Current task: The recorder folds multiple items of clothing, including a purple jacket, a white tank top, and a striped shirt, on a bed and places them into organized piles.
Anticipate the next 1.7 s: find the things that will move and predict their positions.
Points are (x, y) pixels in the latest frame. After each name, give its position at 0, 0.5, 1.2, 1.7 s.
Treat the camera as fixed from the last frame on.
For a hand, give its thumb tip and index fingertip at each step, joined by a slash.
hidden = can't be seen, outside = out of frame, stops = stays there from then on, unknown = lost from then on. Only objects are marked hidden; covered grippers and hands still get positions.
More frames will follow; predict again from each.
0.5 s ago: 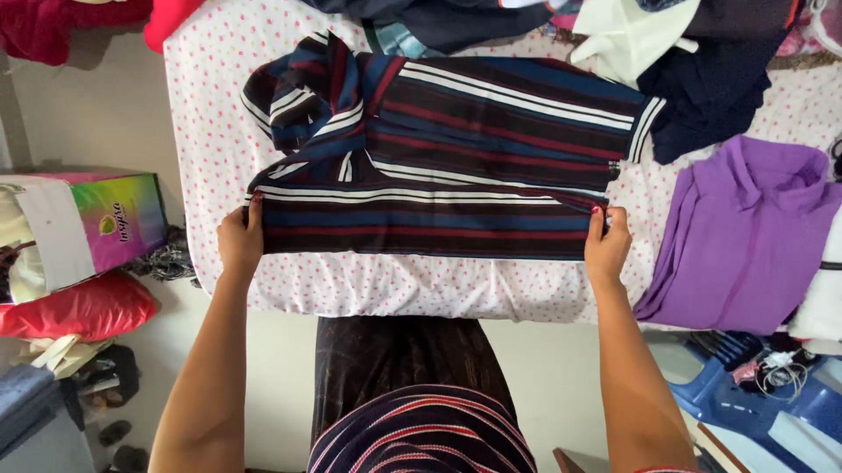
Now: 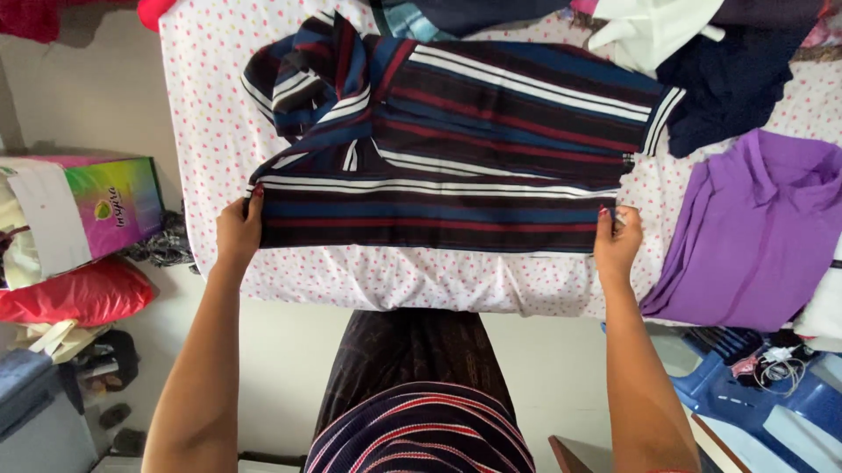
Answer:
left hand: (260, 194)/(257, 217) (272, 186)/(264, 209) (271, 192)/(259, 207) (275, 205)/(263, 217)
right hand: (601, 213)/(610, 211) (607, 220)/(615, 223) (613, 222)/(621, 225) (604, 222)/(613, 226)

